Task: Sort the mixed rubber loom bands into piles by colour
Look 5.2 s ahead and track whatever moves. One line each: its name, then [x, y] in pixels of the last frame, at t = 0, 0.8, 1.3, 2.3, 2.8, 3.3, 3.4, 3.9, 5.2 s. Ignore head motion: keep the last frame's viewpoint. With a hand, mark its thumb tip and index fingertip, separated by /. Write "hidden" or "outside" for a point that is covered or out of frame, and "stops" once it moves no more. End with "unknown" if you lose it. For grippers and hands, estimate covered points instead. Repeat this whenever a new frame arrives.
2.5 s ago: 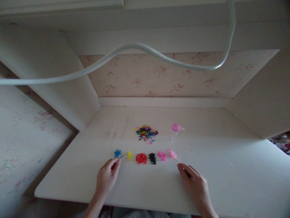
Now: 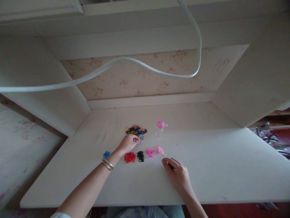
light pink loom band: [140, 141] [160, 147] hidden hidden hidden hidden hidden hidden hidden
pink loom band: hidden hidden hidden hidden [141, 136] [143, 136] [141, 135] [144, 136] [155, 141]
left hand: [139, 140]/[140, 141] [159, 146]/[162, 148] [129, 158]/[132, 156] [111, 170]/[116, 167] [111, 171]/[116, 167] [113, 171]/[118, 167] [113, 171]/[118, 167] [114, 171]/[119, 168] [116, 173]/[121, 169]
right hand: [165, 161]/[162, 162] [165, 161]/[162, 162] [164, 160]/[161, 161] [141, 138]/[141, 140] [142, 137]/[141, 137] [145, 136]/[144, 137] [143, 135]/[143, 136] [146, 137]/[146, 136] [155, 142]/[155, 144]

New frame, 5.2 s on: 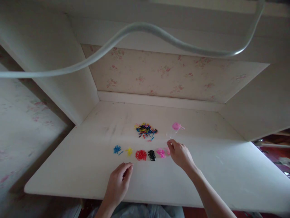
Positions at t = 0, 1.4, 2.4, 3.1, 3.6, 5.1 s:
blue loom band: [152, 139] [153, 139] [141, 136] [119, 148] hidden hidden
left hand: [132, 169]/[135, 165] [154, 142]/[152, 141] [144, 138]/[143, 139] [118, 150]/[118, 150] [120, 161]/[122, 156] [108, 158]/[110, 155]
right hand: [169, 144]/[168, 145] [185, 164]/[182, 163] [184, 164]/[181, 164] [182, 163]/[180, 164] [181, 163]/[179, 163] [130, 148]/[130, 151]

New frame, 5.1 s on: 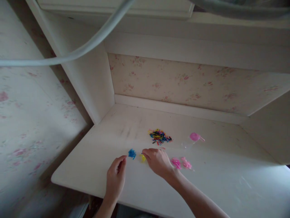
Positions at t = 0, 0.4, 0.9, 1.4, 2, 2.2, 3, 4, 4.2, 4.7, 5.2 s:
blue loom band: [142, 153] [134, 152] hidden hidden hidden hidden hidden hidden hidden hidden hidden
blue loom band: hidden hidden hidden hidden [162, 141] [163, 142] [138, 153] hidden hidden hidden hidden
red loom band: hidden hidden hidden hidden hidden hidden [158, 144] [158, 144] [158, 143] [158, 146] [154, 159]
left hand: [125, 160]/[127, 158] [124, 162]/[126, 159] [131, 160]/[132, 157] [163, 148]/[162, 149] [163, 145]/[162, 146] [163, 145]/[163, 146] [138, 152]/[138, 152] [130, 164]/[127, 166] stops
right hand: [147, 153]/[146, 157] [139, 153]/[138, 156] [191, 177]/[188, 175] [199, 186]/[194, 184] [201, 185]/[194, 183] [201, 186]/[193, 184] [196, 189]/[191, 185] [165, 150]/[163, 150] [160, 145]/[159, 145] [160, 148]/[159, 149] [157, 157]/[156, 162]

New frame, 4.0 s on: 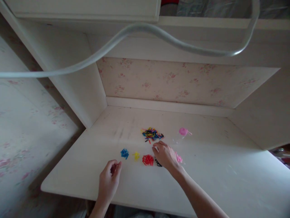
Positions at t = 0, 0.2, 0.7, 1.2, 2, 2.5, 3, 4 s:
red loom band: [150, 142] [150, 141] [150, 144] [146, 156] hidden hidden hidden hidden
pale red loom band: [155, 145] [155, 145] [155, 145] [155, 145] [155, 145] [155, 145] [150, 144] [145, 153]
left hand: [121, 164]/[119, 165] [121, 162]/[119, 164] [121, 162]/[119, 164] [122, 162]/[120, 165] [129, 162]/[127, 165] [158, 145]/[156, 145] [151, 145]/[151, 147] [145, 151]/[146, 154]
right hand: [155, 147]/[154, 147] [151, 142]/[151, 142] [151, 145]/[151, 147] [147, 154]/[148, 159] [181, 174]/[180, 178] [184, 175]/[180, 175] stops

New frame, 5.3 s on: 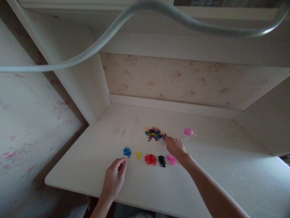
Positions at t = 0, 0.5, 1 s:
red loom band: [165, 137] [153, 150] [150, 152]
right hand: [169, 141]/[166, 140] [155, 148]/[156, 151] [152, 151]/[154, 155]

